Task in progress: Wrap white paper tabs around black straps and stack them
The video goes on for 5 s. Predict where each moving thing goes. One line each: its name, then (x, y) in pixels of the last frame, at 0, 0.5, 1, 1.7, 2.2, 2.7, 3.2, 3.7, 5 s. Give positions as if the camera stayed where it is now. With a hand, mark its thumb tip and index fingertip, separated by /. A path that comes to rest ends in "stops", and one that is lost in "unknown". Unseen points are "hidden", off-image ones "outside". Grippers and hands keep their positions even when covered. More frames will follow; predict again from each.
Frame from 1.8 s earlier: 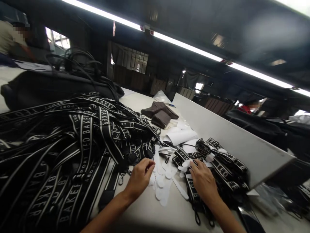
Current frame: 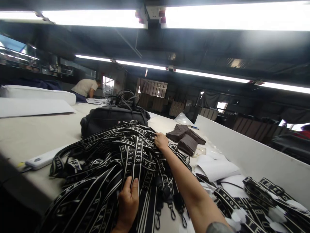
black lettered strap with hooks: (156, 137) (189, 49) hidden outside outside outside outside outside (187, 191)
left hand: (137, 179)/(136, 180) (136, 177)/(137, 181) outside/(186, 210) outside unknown
right hand: (156, 135)/(154, 136) (208, 47)/(200, 58) outside outside outside outside unknown

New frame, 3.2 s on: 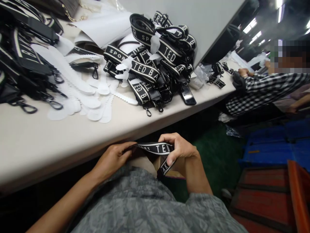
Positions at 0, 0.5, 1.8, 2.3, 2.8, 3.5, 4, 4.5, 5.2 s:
black lettered strap with hooks: (153, 148) (98, 165) hidden outside outside outside outside outside outside
left hand: (133, 150)/(137, 149) (89, 159)/(80, 155) unknown
right hand: (166, 167)/(162, 150) (130, 165)/(122, 150) unknown

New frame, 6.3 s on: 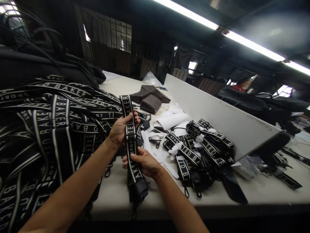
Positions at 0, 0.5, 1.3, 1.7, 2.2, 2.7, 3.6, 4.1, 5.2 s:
black lettered strap with hooks: (132, 142) (153, 149) (150, 129) (147, 130) (138, 122) (134, 121) (134, 121) (148, 136) (149, 135)
white paper tab: hidden hidden hidden hidden hidden (152, 157) (157, 123) (146, 127) (141, 130)
left hand: (132, 114)/(135, 111) (138, 113)/(128, 103) (152, 139)/(152, 132) (149, 135)/(149, 137) (141, 123)/(141, 121) (136, 123)/(136, 123) (134, 123)/(137, 124) (147, 136)/(145, 131) (149, 135)/(148, 134)
right hand: (132, 155)/(129, 151) (150, 141)/(141, 139) (156, 110)/(152, 111) (152, 120)/(157, 117) (158, 143)/(159, 145) (157, 158)/(158, 156) (156, 122)/(154, 124) (152, 137)/(152, 140) (152, 133)/(150, 136)

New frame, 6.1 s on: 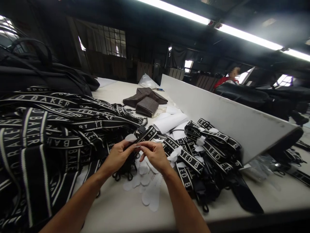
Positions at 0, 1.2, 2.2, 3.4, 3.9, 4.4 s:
black lettered strap with hooks: (137, 148) (134, 155) (136, 161) (132, 162) (132, 160) (139, 158)
white paper tab: (133, 141) (137, 145) (141, 147) (135, 150) (133, 149) (141, 147)
left hand: (138, 146)/(140, 145) (136, 146)/(136, 150) (135, 151)/(140, 151) (134, 146)/(133, 149) (132, 141)/(128, 146) (141, 146)/(139, 146)
right hand: (140, 147)/(136, 147) (138, 147)/(137, 150) (137, 149)/(141, 149) (138, 148)/(139, 152) (137, 148)/(138, 155) (143, 146)/(143, 152)

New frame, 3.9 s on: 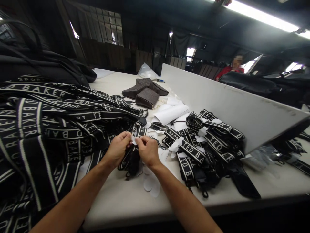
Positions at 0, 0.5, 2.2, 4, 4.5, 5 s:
black lettered strap with hooks: (133, 151) (141, 148) (187, 113) (195, 124) stops
white paper tab: (134, 140) (142, 138) (192, 116) hidden hidden hidden
black lettered strap with hooks: hidden hidden hidden outside outside (197, 159)
left hand: (132, 132)/(129, 137) (142, 137)/(140, 137) unknown
right hand: (138, 139)/(139, 146) (144, 137)/(144, 143) (188, 120)/(188, 113) outside outside/(13, 185) unknown

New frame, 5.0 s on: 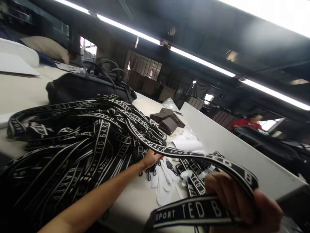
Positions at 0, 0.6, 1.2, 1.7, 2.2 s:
black lettered strap with hooks: (218, 162) (289, 135) (209, 107) (208, 137) (190, 143)
left hand: (166, 152)/(164, 156) (198, 186)/(201, 139) (211, 96)/(214, 99) (214, 117)/(221, 117) (187, 117)/(188, 112)
right hand: (239, 188)/(233, 218) outside/(307, 156) (211, 161)/(201, 157) (210, 168)/(189, 169) (209, 179)/(190, 181)

